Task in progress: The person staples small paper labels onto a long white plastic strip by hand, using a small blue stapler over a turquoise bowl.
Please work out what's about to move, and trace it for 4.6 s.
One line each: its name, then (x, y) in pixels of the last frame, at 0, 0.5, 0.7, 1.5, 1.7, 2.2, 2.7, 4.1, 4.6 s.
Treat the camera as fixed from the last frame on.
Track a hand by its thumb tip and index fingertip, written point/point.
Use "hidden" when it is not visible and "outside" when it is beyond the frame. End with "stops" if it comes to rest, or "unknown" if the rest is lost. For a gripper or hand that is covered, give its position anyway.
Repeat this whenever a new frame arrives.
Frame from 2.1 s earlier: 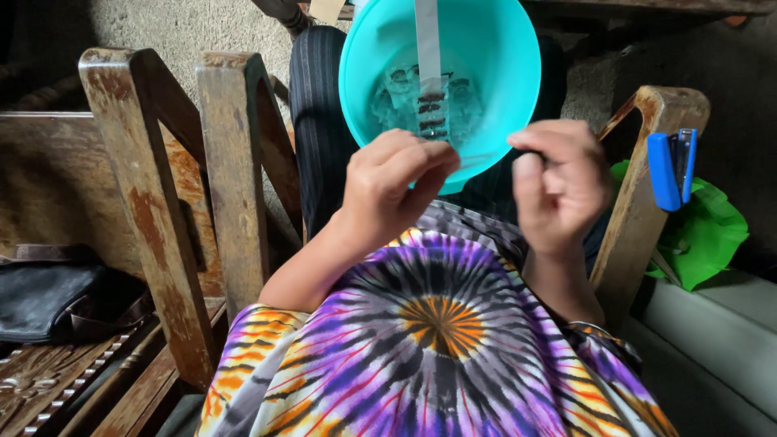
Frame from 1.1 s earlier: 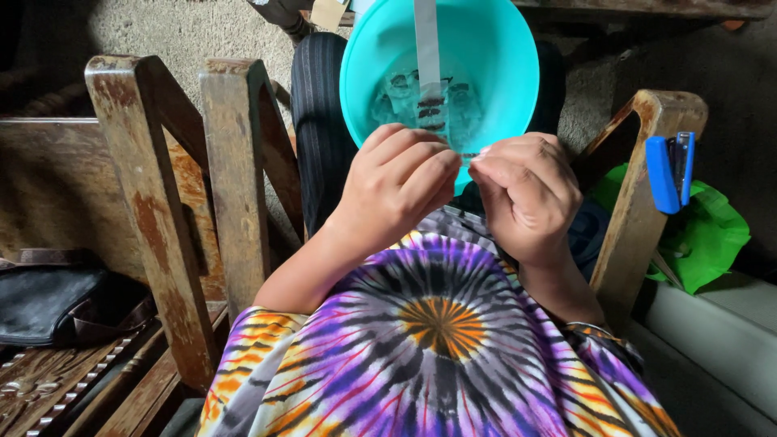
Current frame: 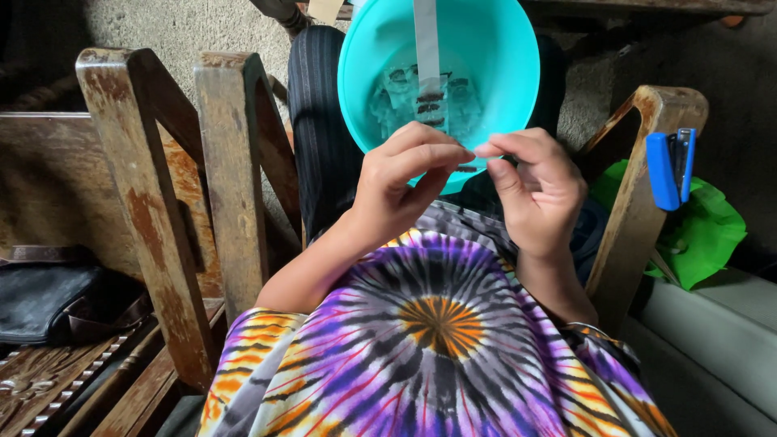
small clear packet with dark contents: (469, 164) (469, 171) (468, 169) (475, 156) (476, 153) (468, 172) (466, 177) (471, 162) (542, 136)
left hand: (453, 159)/(471, 159) (450, 155)/(468, 160) (448, 156)/(467, 161) (456, 152)/(464, 152) (461, 153)/(466, 149) (458, 155)/(464, 156) (462, 165)/(464, 173) (456, 154)/(464, 163) (410, 104)/(416, 77)
right hand: (491, 155)/(492, 139) (498, 157)/(498, 161) (491, 158)/(492, 162) (488, 152)/(486, 145) (492, 153)/(485, 151) (485, 157)/(483, 159) (473, 160)/(472, 166) (473, 161)/(480, 167) (579, 129)/(572, 139)

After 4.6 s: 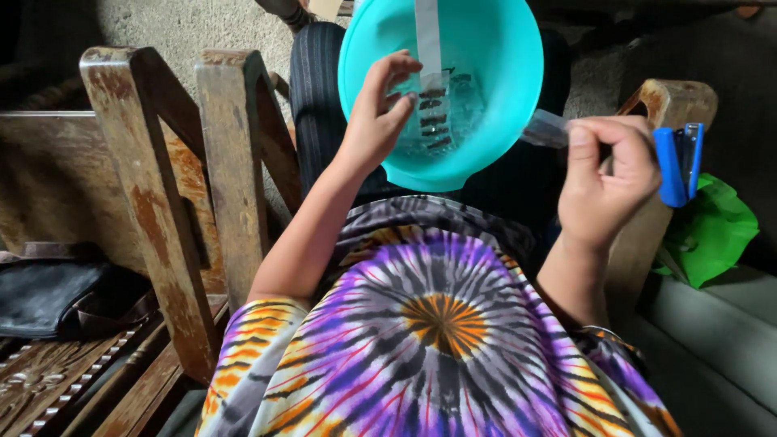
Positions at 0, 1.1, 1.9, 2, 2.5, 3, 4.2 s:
small clear packet with dark contents: (546, 129) (495, 141) (483, 165) (483, 165) (474, 164) (474, 165) (466, 147)
long white strip with attached packets: (429, 59) (461, 70) (484, 95) (485, 95) (488, 99) (488, 98) (479, 88)
left hand: (412, 98)/(419, 70) (422, 116)/(464, 90) (462, 165)/(482, 118) (458, 166)/(482, 119) (456, 174)/(481, 132) (455, 176)/(480, 135) (455, 133)/(455, 128)
right hand: (584, 122)/(577, 132) (528, 128)/(523, 137) (501, 133)/(506, 147) (499, 135)/(505, 144) (493, 143)/(496, 148) (493, 148)/(494, 152) (484, 126)/(489, 136)

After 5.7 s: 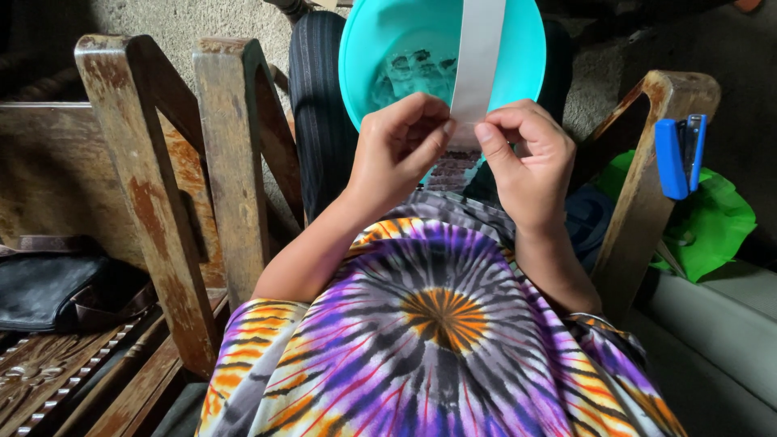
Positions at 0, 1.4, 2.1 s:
small clear packet with dark contents: (464, 141) (470, 149) (463, 157)
long white strip with attached packets: (474, 83) (498, 61) (531, 61)
small blue stapler: (680, 155) (532, 142) (495, 162)
left hand: (454, 125)/(455, 125) (454, 140)/(459, 137) (449, 149)/(453, 145)
right hand: (482, 118)/(486, 126) (508, 170)/(523, 95) (454, 184)/(511, 157)

